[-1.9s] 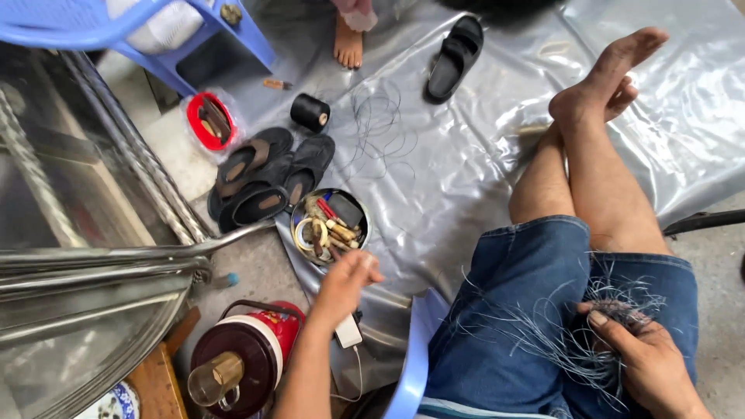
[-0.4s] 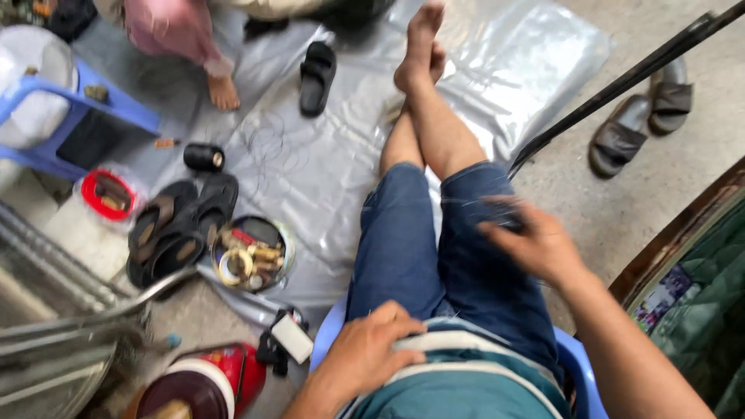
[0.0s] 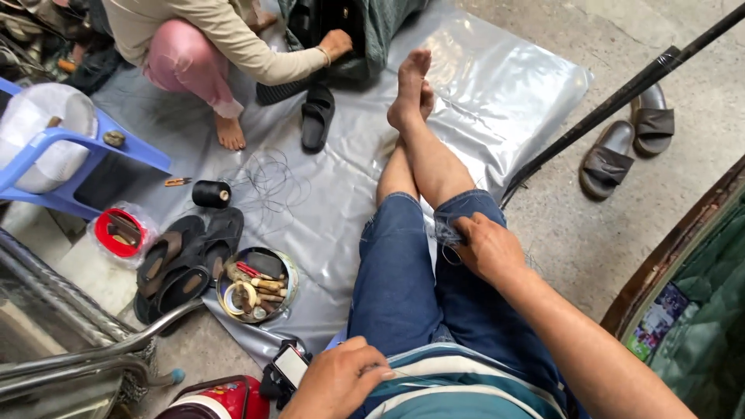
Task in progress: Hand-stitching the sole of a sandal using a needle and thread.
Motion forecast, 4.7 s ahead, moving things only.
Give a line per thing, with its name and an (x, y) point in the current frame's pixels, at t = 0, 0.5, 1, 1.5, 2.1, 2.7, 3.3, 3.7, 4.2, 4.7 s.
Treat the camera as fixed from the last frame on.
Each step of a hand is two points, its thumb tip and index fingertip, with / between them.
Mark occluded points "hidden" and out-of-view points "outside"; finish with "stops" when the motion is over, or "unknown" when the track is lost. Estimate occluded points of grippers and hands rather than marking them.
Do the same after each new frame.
tangled bundle of thread scraps: (452, 236) (465, 256) (452, 313) (605, 278) (584, 263) (448, 315) (441, 279) (529, 252) (535, 197) (510, 285)
left hand: (391, 372)/(385, 375) (369, 307)/(371, 306) (379, 292)/(379, 292) (214, 278)/(218, 279) (333, 303)/(325, 297) (429, 300)/(431, 289) (431, 258)/(434, 235) (483, 352)/(481, 233) (422, 272)/(422, 252) (433, 274)/(487, 284)
right hand: (457, 245)/(455, 226) (450, 272)/(447, 255) (431, 321)/(414, 317) (590, 252)/(589, 262) (579, 224)/(582, 248) (458, 304)/(411, 303) (416, 281)/(418, 306) (576, 167)/(555, 239) (510, 194)/(503, 197) (468, 270)/(466, 287)

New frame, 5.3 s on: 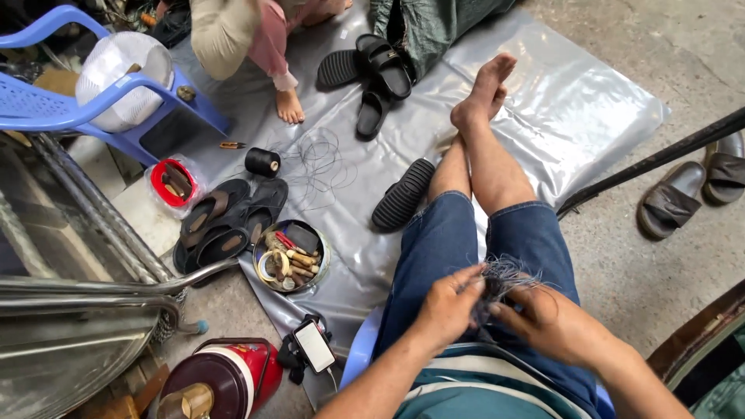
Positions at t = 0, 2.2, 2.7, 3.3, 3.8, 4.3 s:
tangled bundle of thread scraps: (498, 283) outside outside outside hidden hidden
black two-strap sandal: (403, 194) (403, 194) (403, 194) (403, 194) (403, 194) (378, 161)
left hand: (480, 281)/(488, 265) outside outside outside (325, 285)/(330, 286) (394, 184)/(374, 174)
right hand: (495, 310)/(496, 303) (468, 239)/(462, 234) unknown

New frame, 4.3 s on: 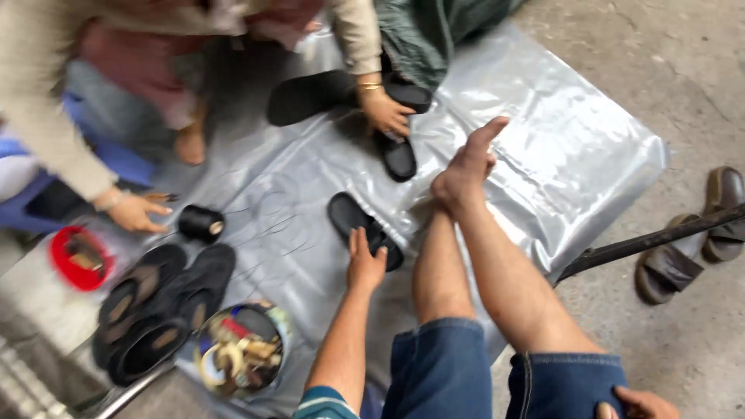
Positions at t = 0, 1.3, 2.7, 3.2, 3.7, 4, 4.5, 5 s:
black two-strap sandal: (363, 229) outside outside outside outside outside outside outside
left hand: (383, 248)/(361, 229) outside outside outside outside outside outside outside
right hand: (518, 147)/(475, 138) outside (616, 406)/(601, 414) (607, 402)/(587, 405) outside outside outside outside/(596, 406)

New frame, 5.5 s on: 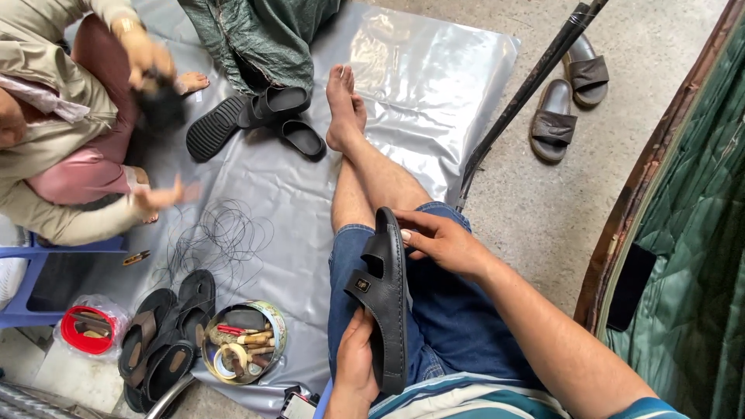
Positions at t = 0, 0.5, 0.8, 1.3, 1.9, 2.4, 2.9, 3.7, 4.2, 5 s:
black two-strap sandal: (383, 300) (379, 301) (379, 300) (382, 299) (382, 299) (382, 295) (385, 294) (379, 263) (380, 264) (375, 269)
left hand: (372, 311)/(377, 296) (373, 309)/(383, 301) (373, 309)/(385, 302) (375, 312)/(380, 297) (374, 312)/(380, 300) (375, 302)/(393, 301) (374, 301)/(391, 299) (399, 311)/(354, 278) (399, 314)/(365, 282) (392, 312)/(370, 284)
right hand: (401, 235)/(387, 214) (396, 232)/(383, 219) (395, 233)/(382, 218) (395, 238)/(381, 216) (397, 239)/(386, 216) (397, 239)/(385, 224) (400, 239)/(387, 226) (410, 266)/(394, 239) (411, 261)/(396, 239) (409, 263)/(395, 246)

